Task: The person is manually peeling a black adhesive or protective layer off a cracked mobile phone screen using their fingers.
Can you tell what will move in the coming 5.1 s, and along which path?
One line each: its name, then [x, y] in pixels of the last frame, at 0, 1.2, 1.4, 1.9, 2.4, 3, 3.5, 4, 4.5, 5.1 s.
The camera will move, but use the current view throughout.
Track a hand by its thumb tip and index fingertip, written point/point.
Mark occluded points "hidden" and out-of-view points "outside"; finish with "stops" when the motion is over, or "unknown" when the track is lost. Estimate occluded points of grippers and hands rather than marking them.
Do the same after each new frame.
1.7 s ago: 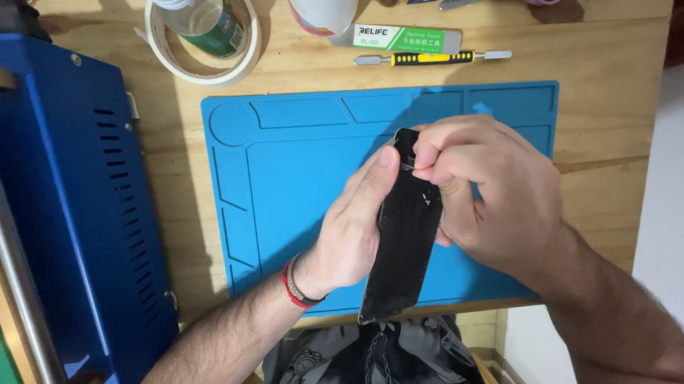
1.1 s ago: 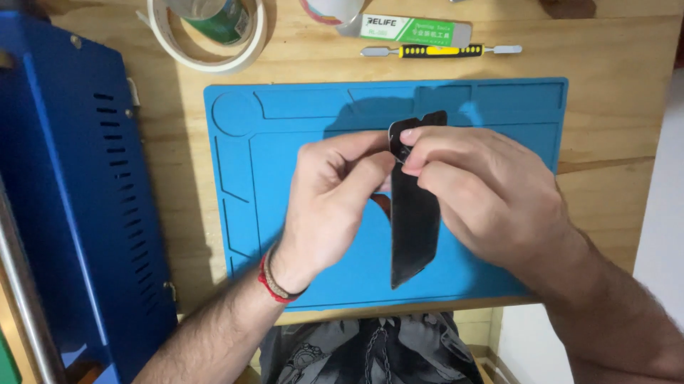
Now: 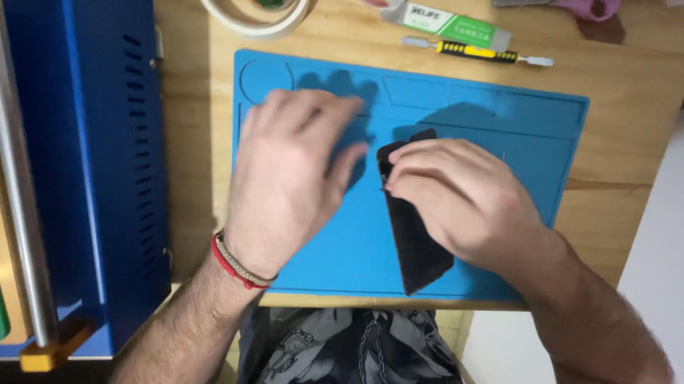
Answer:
black cracked phone screen: [415, 213] [382, 224] [383, 225] [373, 228] [365, 226] [354, 218] [352, 220] [363, 210] stops
left hand: [363, 147]/[359, 101] [377, 238]/[323, 166] [382, 243]/[331, 174] [360, 232]/[352, 206] [412, 247]/[365, 199] [373, 244]/[384, 197] [374, 245]/[385, 198] [388, 236]/[384, 193] stops
right hand: [407, 182]/[395, 187] [372, 161]/[363, 171] [365, 161]/[361, 169] [357, 176]/[364, 179] [389, 172]/[390, 168] [469, 125]/[477, 117] [432, 166]/[425, 174] [403, 166]/[404, 158] [411, 168]/[397, 176] [415, 168]/[401, 174]

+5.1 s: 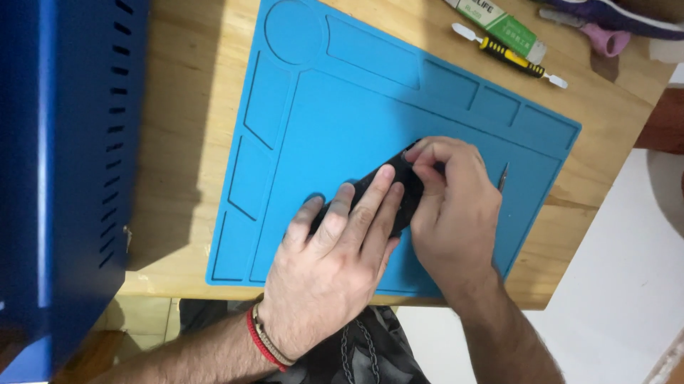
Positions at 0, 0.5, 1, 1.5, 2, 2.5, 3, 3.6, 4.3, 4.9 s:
left hand: [398, 233]/[397, 186] [400, 232]/[398, 184] [400, 234]/[399, 185] [401, 232]/[400, 184] [401, 233]/[398, 182] [399, 230]/[398, 183] [401, 232]/[398, 183] [383, 234]/[396, 186] [400, 233]/[398, 185] [400, 233]/[399, 186]
right hand: [433, 164]/[419, 169] [440, 155]/[404, 139] [434, 164]/[416, 148] [425, 165]/[408, 166] [409, 161]/[419, 169] [413, 156]/[423, 165] [400, 160]/[408, 148] [418, 173]/[408, 175] [429, 163]/[421, 155] [440, 159]/[413, 155]

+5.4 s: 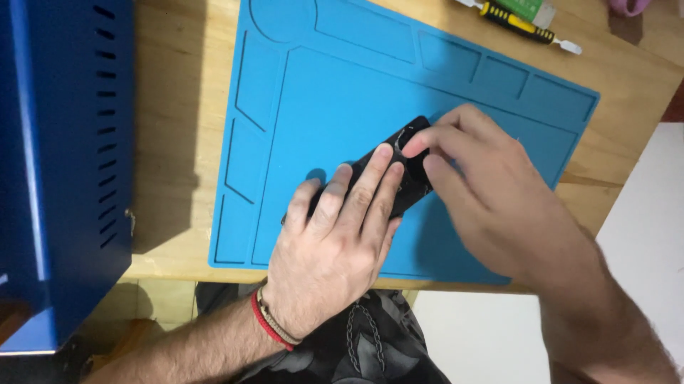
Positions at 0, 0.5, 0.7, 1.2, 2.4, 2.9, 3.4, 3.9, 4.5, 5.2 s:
black cracked phone screen: [366, 182] [365, 182] [365, 182] [363, 182] [368, 188] [409, 195] [493, 189] [491, 177] [500, 174] [489, 177]
left hand: [400, 215]/[399, 163] [400, 214]/[398, 163] [400, 215]/[398, 164] [397, 216]/[397, 164] [407, 222]/[399, 172] [429, 242]/[397, 213] [548, 146]/[555, 89] [500, 136]/[511, 171] [528, 126]/[530, 90] [510, 125]/[527, 88]
right hand: [434, 151]/[406, 156] [424, 139]/[426, 150] [428, 140]/[433, 147] [424, 140]/[430, 108] [405, 148]/[412, 153] [448, 150]/[454, 167] [544, 141]/[512, 163] [541, 123]/[537, 150] [654, 154]/[575, 125] [552, 125]/[533, 137]

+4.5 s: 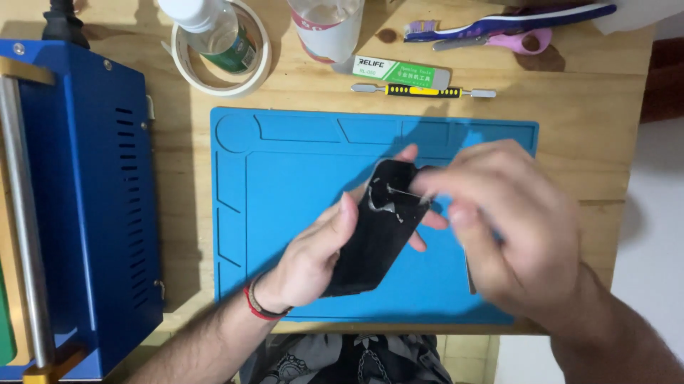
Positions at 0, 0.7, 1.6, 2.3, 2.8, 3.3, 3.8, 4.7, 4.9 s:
black cracked phone screen: [376, 229] [378, 231] [383, 228] [378, 229] [384, 229] [393, 228] [394, 224] stops
left hand: [350, 199]/[412, 154] [362, 194]/[406, 154] [377, 191]/[424, 232] [375, 187]/[427, 213] [376, 185]/[426, 226] [374, 202]/[420, 160] [363, 208]/[408, 166] [371, 224]/[379, 153] [367, 230]/[381, 158]
right hand: [462, 201]/[425, 182] [423, 181]/[410, 193] [399, 205]/[397, 177] [430, 189]/[420, 224] [442, 197]/[434, 216] [392, 218]/[413, 213] [416, 208]/[406, 213] [418, 212]/[425, 223] [410, 220]/[413, 194]

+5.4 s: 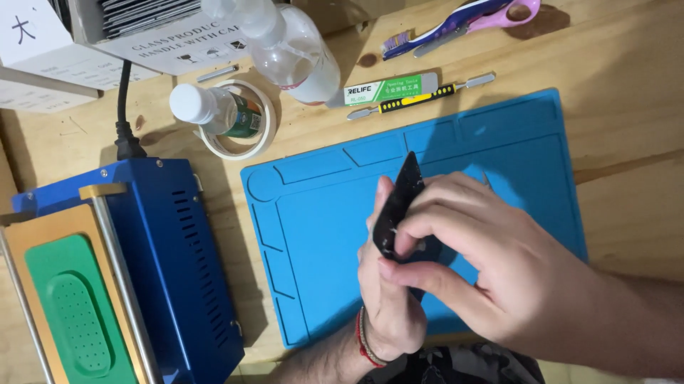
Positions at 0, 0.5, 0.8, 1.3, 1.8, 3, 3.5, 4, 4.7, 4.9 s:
black cracked phone screen: [410, 235] [401, 234] [404, 234] [406, 224] [396, 212] [389, 202] [389, 198] [392, 201] [391, 196] [386, 197]
left hand: [387, 264]/[381, 188] [365, 260]/[372, 189] [370, 259]/[375, 190] [351, 266]/[394, 204] [349, 229]/[363, 264] [353, 217]/[387, 210] [356, 231]/[385, 203] [376, 238]/[386, 253] [378, 236]/[379, 260] [367, 237]/[380, 248]
right hand: [392, 271]/[404, 261] [414, 242]/[419, 239] [405, 246]/[390, 242] [391, 243]/[386, 247] [402, 230]/[406, 251] [395, 211]/[405, 227] [394, 214]/[399, 223] [394, 219]/[397, 229] [402, 219]/[404, 223] [411, 204]/[399, 210]

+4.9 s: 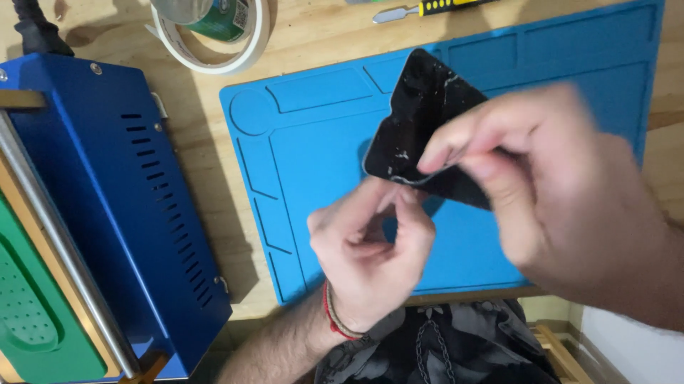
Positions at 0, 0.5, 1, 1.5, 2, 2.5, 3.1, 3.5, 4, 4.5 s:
black cracked phone screen: [436, 137] [449, 138] [399, 125] [448, 124] [448, 126] [435, 138] [444, 128] [468, 105] [448, 123] [441, 125]
left hand: [406, 190]/[421, 204] [408, 188]/[413, 131] [346, 151]/[336, 128] [364, 174]/[356, 100] [357, 120]/[382, 138] [360, 117]/[361, 129] [381, 108]/[370, 126] [384, 124]/[406, 110] [370, 114]/[380, 102] [358, 121]/[365, 126]
right hand: [474, 148]/[450, 155] [482, 203]/[434, 130] [433, 256]/[459, 241] [463, 156]/[430, 118] [460, 149]/[463, 152] [455, 163]/[445, 152] [459, 160]/[449, 135] [477, 139]/[471, 102] [462, 154]/[460, 140] [455, 156]/[459, 149]

